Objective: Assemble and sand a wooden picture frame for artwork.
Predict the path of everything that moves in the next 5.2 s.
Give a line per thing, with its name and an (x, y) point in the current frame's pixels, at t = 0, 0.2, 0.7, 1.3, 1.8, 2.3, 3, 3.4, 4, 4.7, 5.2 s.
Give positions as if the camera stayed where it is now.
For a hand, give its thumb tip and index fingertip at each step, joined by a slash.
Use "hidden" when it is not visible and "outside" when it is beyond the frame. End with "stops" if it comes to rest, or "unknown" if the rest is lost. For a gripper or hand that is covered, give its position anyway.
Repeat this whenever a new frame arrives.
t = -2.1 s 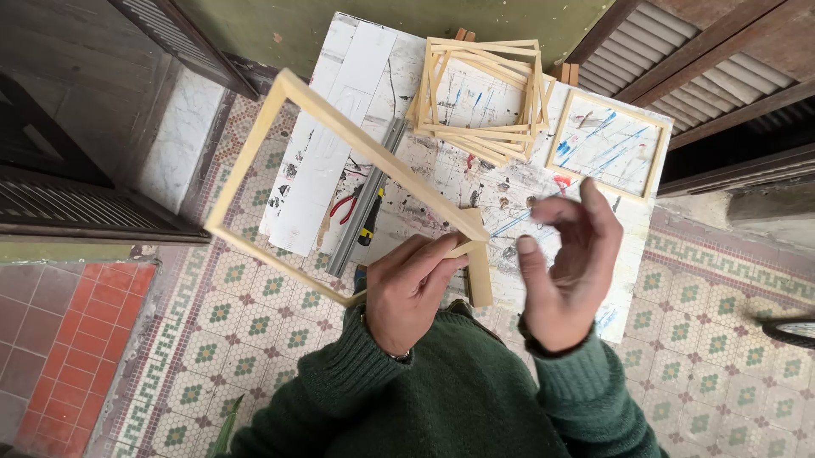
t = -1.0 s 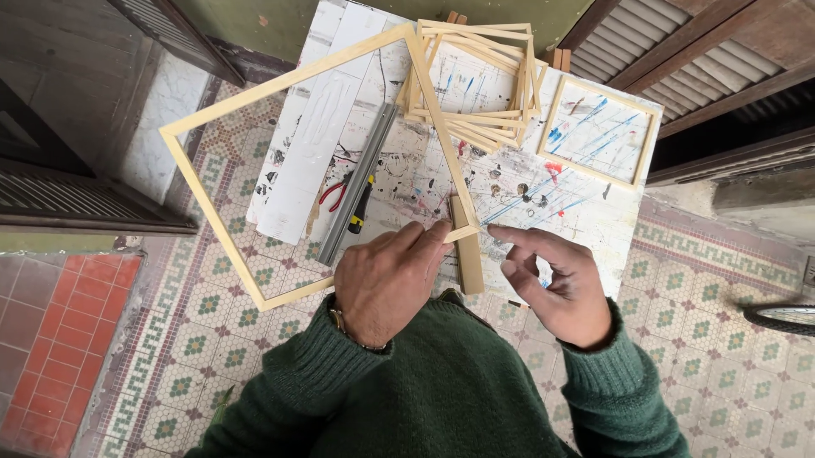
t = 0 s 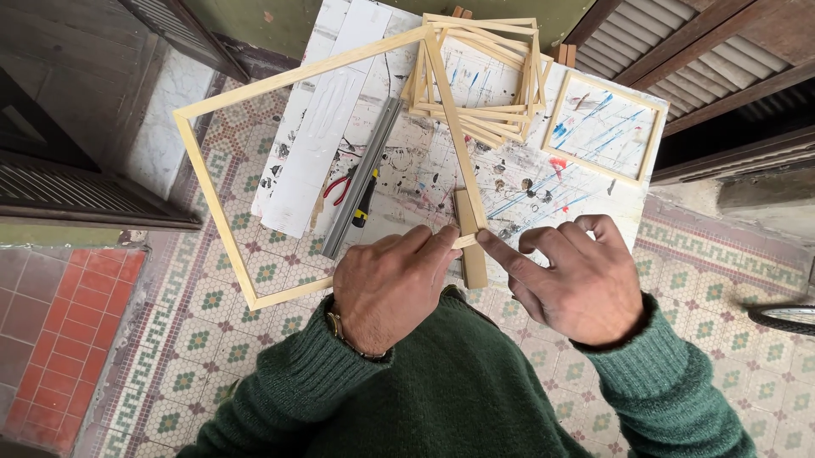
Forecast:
large light wooden picture frame: (334, 168) (334, 170) (339, 167) (336, 165) (318, 163) (327, 163) (324, 157) (326, 160) (332, 162) (325, 168) (186, 294)
left hand: (453, 258)/(448, 225) (452, 259)/(445, 228) (451, 262)/(445, 232) (447, 261)/(444, 234) (441, 266)/(437, 232) (446, 270)/(436, 240) (450, 272)/(437, 241) (447, 269)/(435, 241) (449, 268)/(441, 240) (446, 267)/(437, 243) (517, 363)/(542, 332)
right hand: (515, 264)/(485, 239) (516, 258)/(483, 234) (518, 267)/(491, 247) (526, 331)/(506, 293) (531, 382)/(508, 351) (517, 286)/(490, 268) (514, 270)/(481, 245) (522, 281)/(495, 256) (512, 287)/(491, 275) (513, 287)/(487, 267) (510, 293)/(503, 267)

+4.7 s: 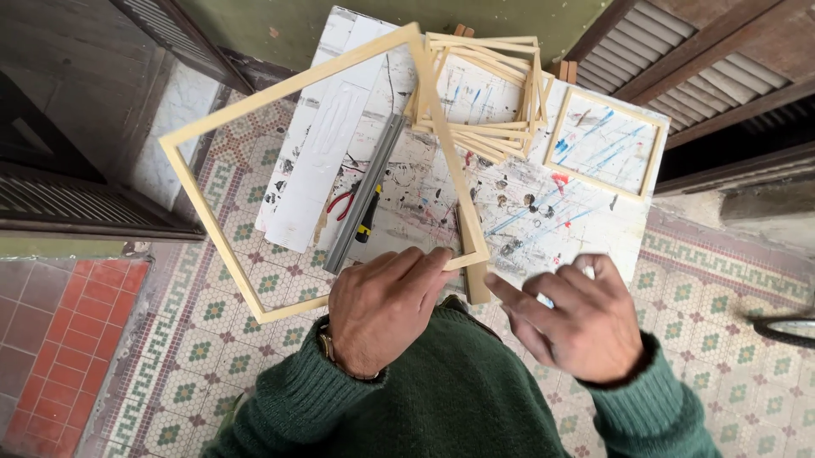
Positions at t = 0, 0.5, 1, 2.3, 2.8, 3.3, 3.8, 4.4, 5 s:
large light wooden picture frame: (331, 181) (198, 305) hidden (415, 266) (417, 257) (461, 215) (465, 223) (451, 234) (458, 246)
left hand: (450, 277)/(440, 253) (520, 373)/(544, 342) unknown
right hand: (515, 296)/(489, 277) (513, 302)/(506, 277) (495, 314)/(491, 290) (459, 258)/(451, 213) (468, 255)/(467, 209) (512, 223)/(501, 198) (514, 229)/(500, 209) (507, 243)/(502, 217) (509, 257)/(508, 229)

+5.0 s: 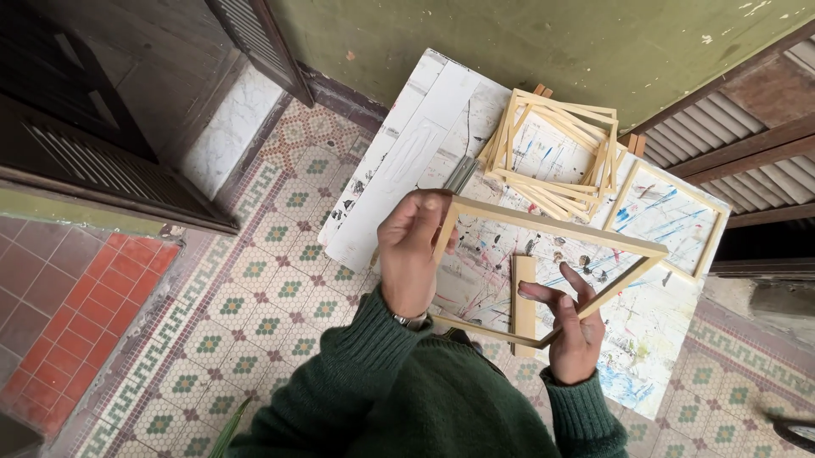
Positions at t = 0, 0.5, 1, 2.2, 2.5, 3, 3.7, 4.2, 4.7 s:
large light wooden picture frame: (525, 277) (496, 399) (576, 354) (612, 245) (566, 233) (492, 277) (325, 235) (258, 215) (254, 211)
right hand: (566, 298)/(565, 269) (640, 394)/(621, 356) (606, 357)/(612, 330) (616, 299)/(617, 269) (533, 322)/(523, 312) (553, 265)/(548, 237) (431, 290)/(431, 263) (414, 219)/(417, 186) (411, 203)/(410, 179)

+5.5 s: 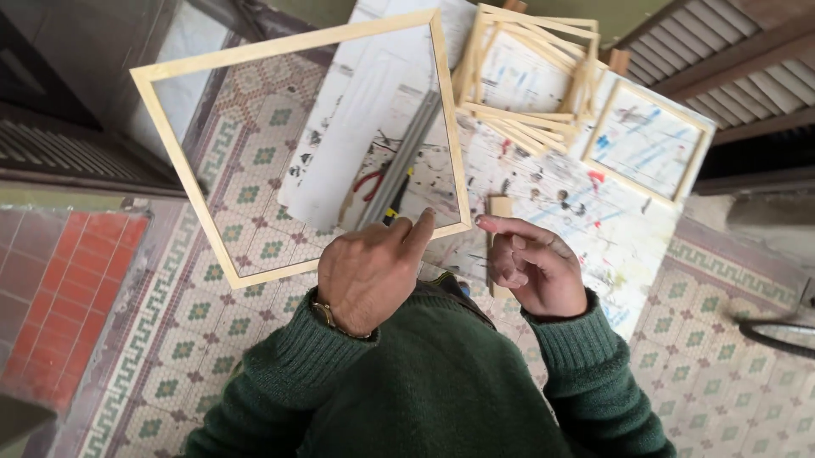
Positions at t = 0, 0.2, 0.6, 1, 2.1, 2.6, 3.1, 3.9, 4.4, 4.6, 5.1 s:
large light wooden picture frame: (318, 150) (342, 157) (360, 163) (368, 165) (361, 170) (358, 170) (359, 172) (359, 172) (378, 165) (387, 162) (414, 152)
left hand: (405, 239)/(417, 212) (440, 256)/(450, 226) (467, 275)/(478, 239) (464, 273)/(474, 243) (456, 272)/(464, 246) (452, 272)/(462, 246) (457, 270)/(462, 244) (460, 277)/(465, 252) unknown
right hand: (517, 244)/(486, 224) (534, 286)/(510, 245) (532, 303)/(534, 261) (544, 302)/(536, 268) (535, 305)/(524, 280) (529, 308)/(524, 272) (505, 344)/(516, 316) (515, 356)/(526, 329) (513, 340)/(521, 315) (508, 339)/(518, 317) (579, 405)/(603, 383)

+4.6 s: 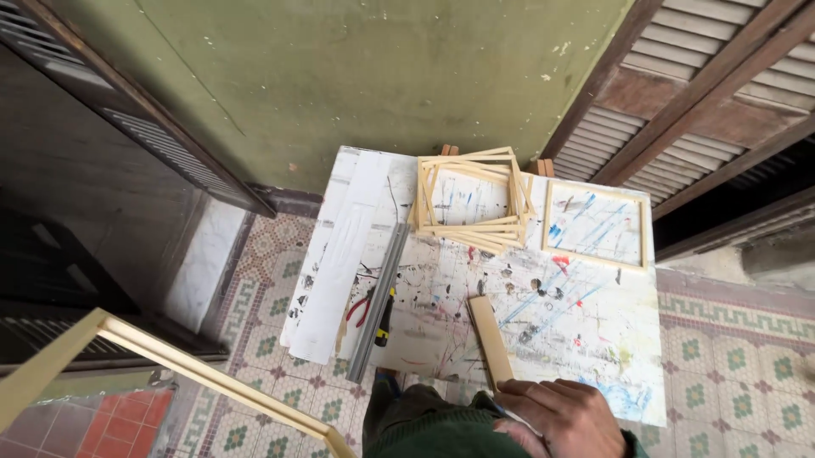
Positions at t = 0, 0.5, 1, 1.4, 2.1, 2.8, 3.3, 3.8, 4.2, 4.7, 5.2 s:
large light wooden picture frame: (337, 280) (348, 268) (359, 276) (362, 283) (384, 289) (385, 272) (402, 303) (421, 287) (401, 276) (259, 295) (217, 285)
right hand: (497, 423)/(504, 398) outside/(564, 435) (516, 448)/(548, 426) (520, 401)/(562, 359) (564, 366)/(607, 323) (499, 375)/(512, 344) (538, 342)/(540, 280) (500, 323)/(487, 314) (442, 322)/(420, 327) (364, 311)/(367, 295) (347, 279)/(339, 256)

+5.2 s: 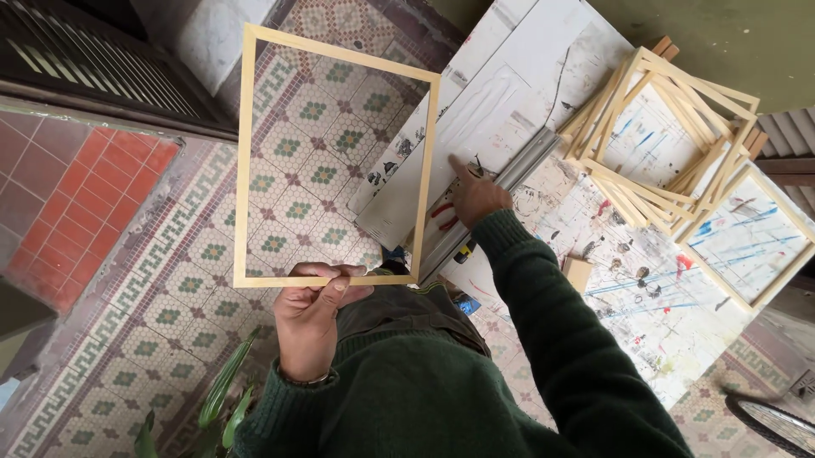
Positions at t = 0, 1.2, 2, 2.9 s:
large light wooden picture frame: (335, 165) (629, 305) (667, 339) (653, 354)
left hand: (339, 281)/(335, 273) (545, 399)/(549, 392) (572, 434)/(575, 426) (564, 441)/(566, 430)
right hand: (457, 191)/(458, 154) outside/(640, 433) outside outside

